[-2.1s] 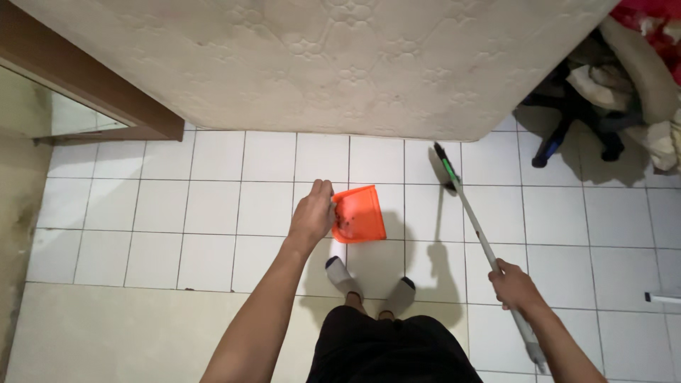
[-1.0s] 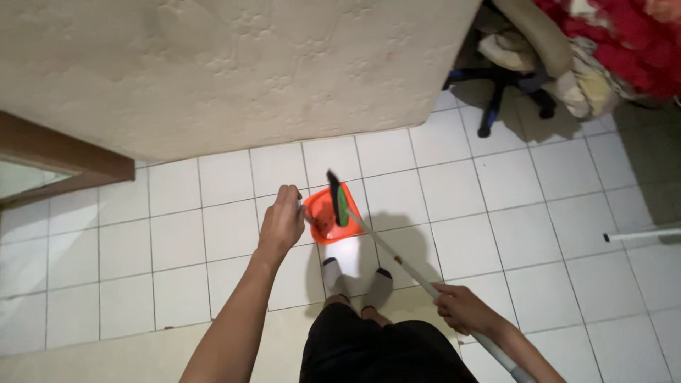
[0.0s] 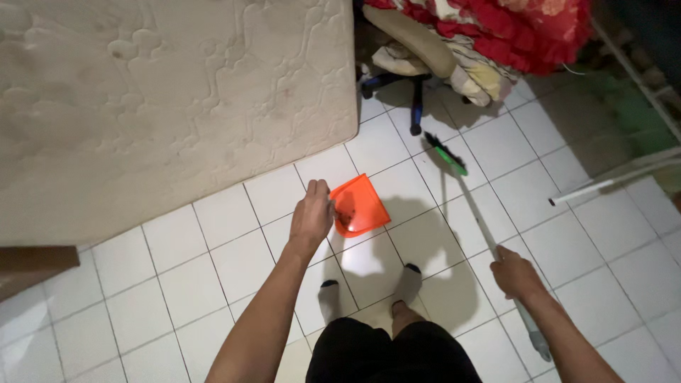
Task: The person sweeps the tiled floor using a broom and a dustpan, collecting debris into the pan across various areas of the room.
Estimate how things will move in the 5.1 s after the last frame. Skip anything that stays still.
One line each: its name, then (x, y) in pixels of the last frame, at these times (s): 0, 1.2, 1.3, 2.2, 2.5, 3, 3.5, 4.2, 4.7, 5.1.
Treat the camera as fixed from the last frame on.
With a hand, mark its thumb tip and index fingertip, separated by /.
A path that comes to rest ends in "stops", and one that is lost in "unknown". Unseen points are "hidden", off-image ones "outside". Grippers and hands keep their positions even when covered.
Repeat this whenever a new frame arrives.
orange long-handled dustpan: (358, 206) (365, 212) (357, 215) (212, 271) (205, 268) (200, 268) (233, 273) (258, 289) (245, 313) (193, 364)
green broom with black bristles and gray handle: (482, 227) (429, 235) (426, 228) (301, 228) (292, 234) (301, 289) (338, 238) (349, 273) (337, 282) (312, 260)
left hand: (332, 204)/(325, 194) (331, 219)/(325, 211) (312, 230)/(305, 223) (182, 273)/(171, 267) (175, 278)/(164, 272) (172, 276)/(160, 270) (191, 287)/(180, 280) (225, 309)/(214, 304) (200, 347)/(188, 343) outside
right hand: (494, 264)/(499, 246) (480, 259)/(465, 252) (480, 254)/(466, 244) (323, 253)/(325, 242) (310, 251)/(314, 242) (340, 297)/(332, 287) (379, 266)/(373, 248) (372, 283)/(376, 280) (386, 287)/(372, 280) (335, 278)/(334, 266)

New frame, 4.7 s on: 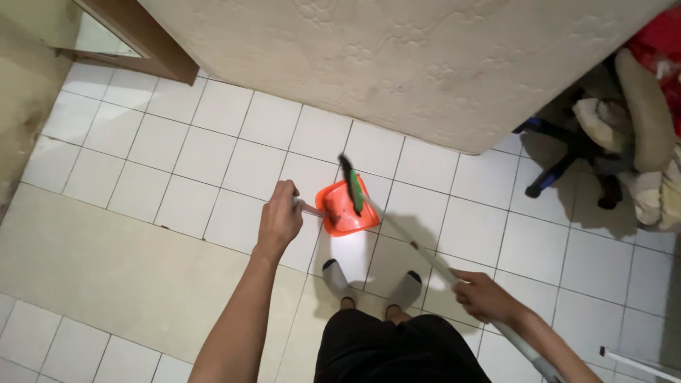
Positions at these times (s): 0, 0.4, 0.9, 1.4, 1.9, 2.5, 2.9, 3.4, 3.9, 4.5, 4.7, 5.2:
orange long-handled dustpan: (344, 209) (287, 211) (260, 194) (238, 172) (193, 144) (185, 121) (188, 106) (196, 85) (198, 66) (201, 63) (205, 60) (274, 103)
green broom with black bristles and gray handle: (417, 248) (414, 215) (342, 238) (332, 216) (327, 147) (284, 168) (262, 161) (306, 135) (327, 146) (240, 141) (253, 152) (333, 224)
left hand: (298, 203)/(294, 194) (251, 205)/(246, 194) (241, 185)/(233, 174) (208, 166)/(199, 154) (161, 137)/(151, 125) (151, 117)/(140, 106) (142, 110)/(132, 99) (153, 80)/(148, 70) (167, 55)/(166, 43) (178, 44)/(175, 28) (187, 41)/(184, 27) (261, 78)/(264, 66)
right hand: (458, 288)/(446, 272) (423, 244)/(426, 235) (360, 260)/(367, 257) (365, 247)/(366, 241) (346, 178)/(353, 166) (297, 183)/(302, 183) (297, 172)/(292, 175) (328, 168)/(335, 162) (319, 179)/(332, 178) (245, 172)/(255, 172) (252, 192)/(263, 190) (303, 263)/(324, 262)

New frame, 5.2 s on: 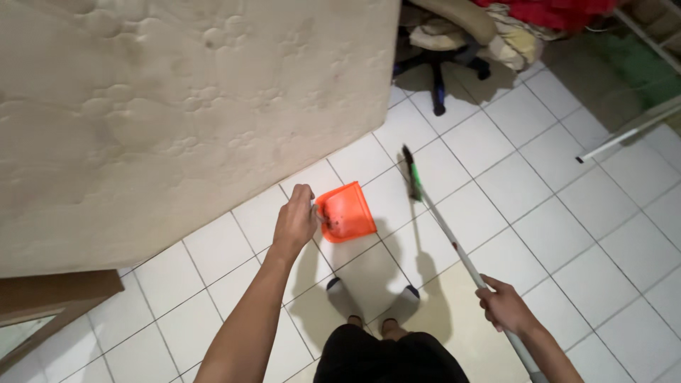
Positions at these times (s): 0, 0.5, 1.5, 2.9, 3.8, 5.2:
orange long-handled dustpan: (345, 213) (419, 209) (440, 196) (440, 132) (408, 117) (533, 157)
green broom with black bristles and gray handle: (455, 246) (509, 255) (504, 243) (466, 199) (472, 154) (621, 239)
left hand: (316, 207)/(311, 197) (399, 196)/(396, 188) (405, 181)/(400, 169) (411, 126)/(407, 115) (388, 107)/(381, 94) (507, 148)/(511, 136)
right hand: (481, 291)/(480, 276) (514, 286)/(516, 283) (538, 290)/(528, 276) (504, 235)/(497, 230) (477, 174)/(479, 174) (623, 275)/(626, 270)

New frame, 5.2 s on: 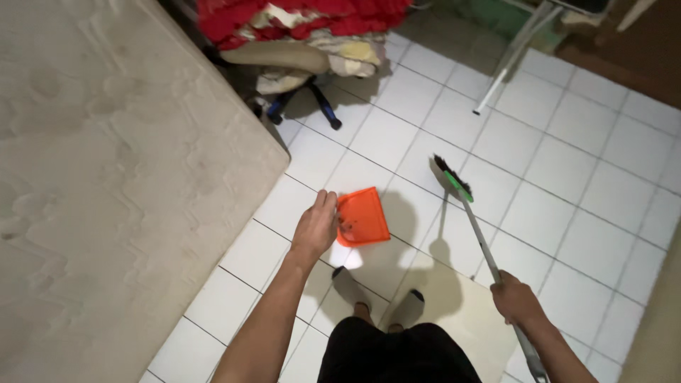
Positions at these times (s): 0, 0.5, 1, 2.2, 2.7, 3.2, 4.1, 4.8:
orange long-handled dustpan: (361, 217) (404, 237) (417, 243) (593, 236) (633, 233) outside outside outside
green broom with black bristles and gray handle: (484, 247) (442, 279) (456, 291) (602, 312) (576, 288) outside outside outside
left hand: (334, 217)/(332, 205) (383, 232)/(381, 220) (386, 230)/(387, 219) (574, 214)/(576, 203) (617, 211)/(621, 200) outside outside outside
right hand: (493, 286)/(500, 274) (451, 308)/(453, 305) (493, 329)/(479, 322) (602, 341)/(598, 341) (602, 341)/(591, 331) outside outside outside

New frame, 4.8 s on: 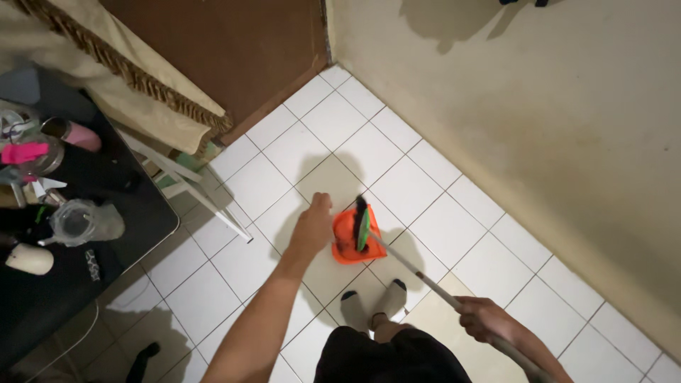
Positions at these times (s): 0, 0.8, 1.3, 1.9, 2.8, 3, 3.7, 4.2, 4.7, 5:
orange long-handled dustpan: (355, 236) (297, 181) (263, 169) (255, 167) (189, 95) (186, 94) (203, 97) (274, 122) (310, 143) (326, 145)
green broom with black bristles and gray handle: (419, 274) (430, 226) (323, 224) (332, 221) (313, 155) (287, 163) (267, 159) (368, 202) (363, 242) (338, 227)
left hand: (328, 219)/(329, 206) (268, 165)/(268, 155) (249, 153)/(249, 141) (231, 149)/(233, 139) (169, 76)/(167, 65) (164, 76)/(166, 64) (190, 72)/(185, 60) (256, 98)/(258, 88) (296, 127)/(299, 116) (317, 135)/(321, 121)
right hand: (460, 310)/(451, 309) (437, 265)/(444, 258) (325, 247)/(328, 256) (355, 257)/(357, 254) (307, 175)/(314, 182) (287, 180)/(292, 189) (273, 192)/(282, 193) (350, 240)/(366, 238) (356, 263)/(357, 271) (340, 253)/(338, 259)

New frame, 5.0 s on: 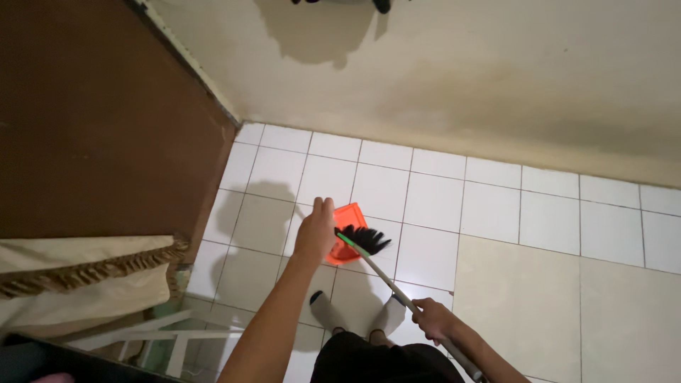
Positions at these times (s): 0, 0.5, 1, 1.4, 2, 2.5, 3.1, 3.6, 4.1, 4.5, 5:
orange long-handled dustpan: (347, 231) (378, 209) (398, 147) (392, 122) (398, 105) (424, 110) (456, 125) (458, 127) (471, 123) (490, 139) (496, 145)
green broom with black bristles and gray handle: (395, 289) (455, 246) (509, 184) (459, 169) (420, 176) (516, 158) (504, 202) (475, 189) (561, 187) (599, 215) (509, 215)
left hand: (331, 226)/(328, 212) (348, 190)/(342, 178) (370, 133)/(365, 122) (376, 112)/(373, 97) (381, 99)/(378, 87) (403, 106)/(403, 95) (437, 113)/(436, 104) (429, 107)/(424, 100) (446, 108)/(443, 102) (473, 136)/(471, 115) (477, 143)/(483, 114)
right hand: (417, 314)/(415, 318) (492, 294)/(485, 279) (516, 209)/(519, 207) (462, 186)/(464, 189) (446, 204)/(440, 199) (529, 191)/(531, 186) (512, 219)/(512, 224) (504, 216)/(492, 218) (581, 225)/(576, 223) (597, 246)/(596, 251) (520, 239)/(511, 240)

